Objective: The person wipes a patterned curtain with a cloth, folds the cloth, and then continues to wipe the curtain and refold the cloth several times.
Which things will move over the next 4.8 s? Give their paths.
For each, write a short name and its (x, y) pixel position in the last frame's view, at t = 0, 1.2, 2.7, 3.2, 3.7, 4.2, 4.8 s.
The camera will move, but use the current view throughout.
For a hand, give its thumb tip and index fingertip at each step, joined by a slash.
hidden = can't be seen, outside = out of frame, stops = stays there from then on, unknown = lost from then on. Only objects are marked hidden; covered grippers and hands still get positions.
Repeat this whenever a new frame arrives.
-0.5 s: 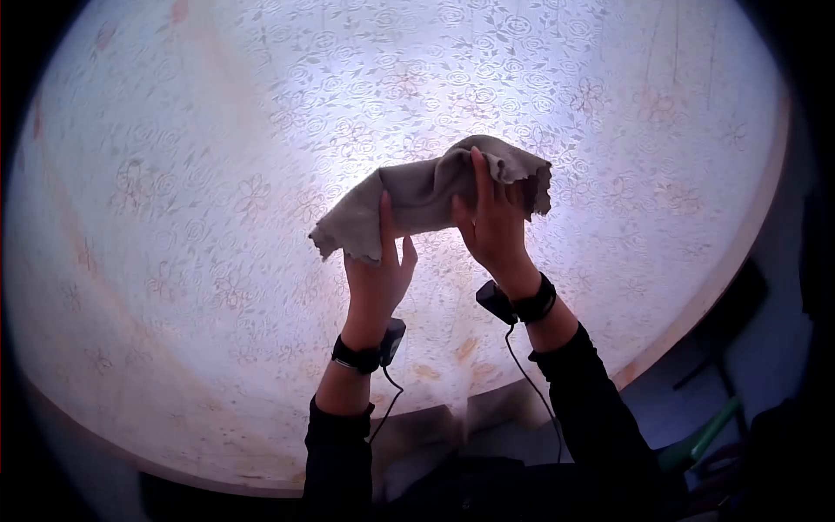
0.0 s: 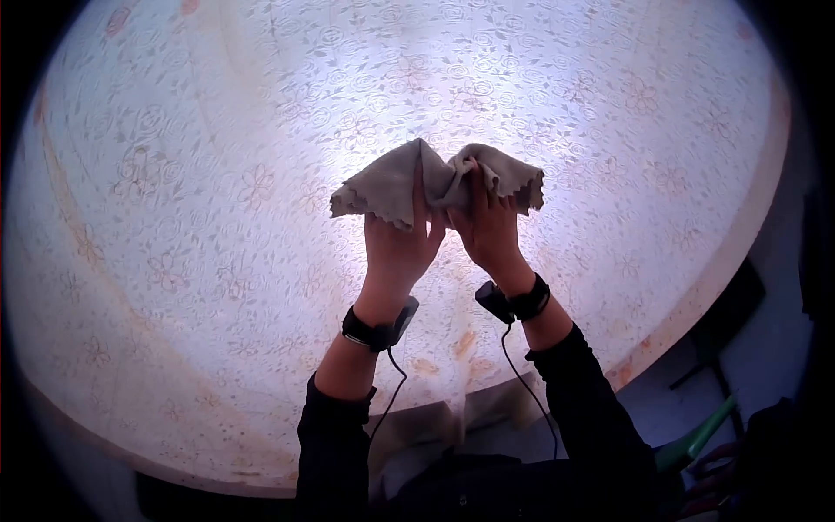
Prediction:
grey-brown cleaning cloth: (438, 183) (452, 203) (454, 225) (449, 230) (438, 221) (429, 198) (453, 288)
left hand: (438, 213)/(419, 164) (440, 239)/(427, 197) (446, 261)/(446, 225) (443, 261)/(443, 227) (434, 265)/(429, 233) (428, 247)/(416, 211) (440, 308)/(436, 281)
right hand: (449, 209)/(471, 165) (460, 220)/(478, 168) (463, 234)/(468, 203) (454, 245)/(458, 215) (446, 229)/(445, 187) (438, 207)/(441, 163) (469, 304)/(479, 275)

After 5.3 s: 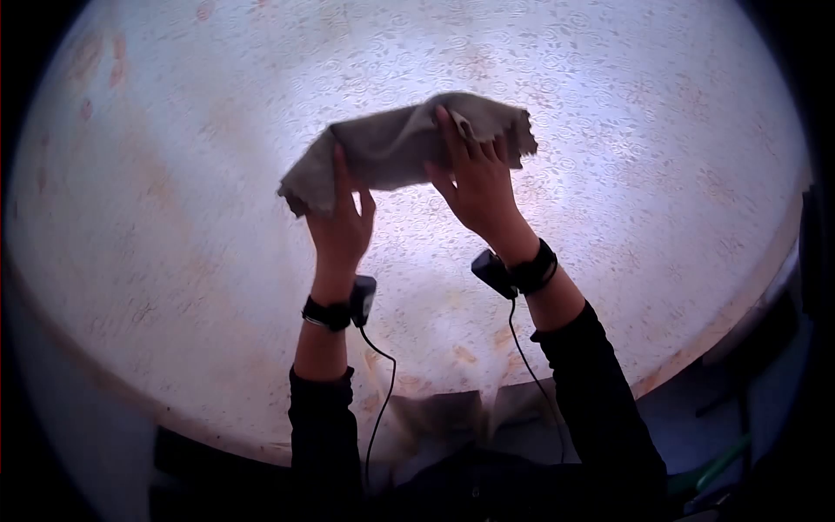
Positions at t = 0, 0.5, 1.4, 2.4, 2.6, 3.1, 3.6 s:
grey-brown cleaning cloth: (402, 146) (414, 306) (383, 281) (507, 290) (557, 223) (660, 104) (601, 301)
left hand: (362, 186)/(338, 147) (391, 331)/(378, 304) (361, 303)/(337, 283) (473, 324)/(472, 295) (524, 262)/(523, 225) (649, 132)/(651, 97) (581, 323)/(580, 303)
right hand: (429, 165)/(442, 109) (437, 319)/(437, 296) (416, 297)/(420, 271) (542, 305)/(553, 281) (587, 238)/(612, 205) (674, 121)/(689, 96) (617, 301)/(621, 282)

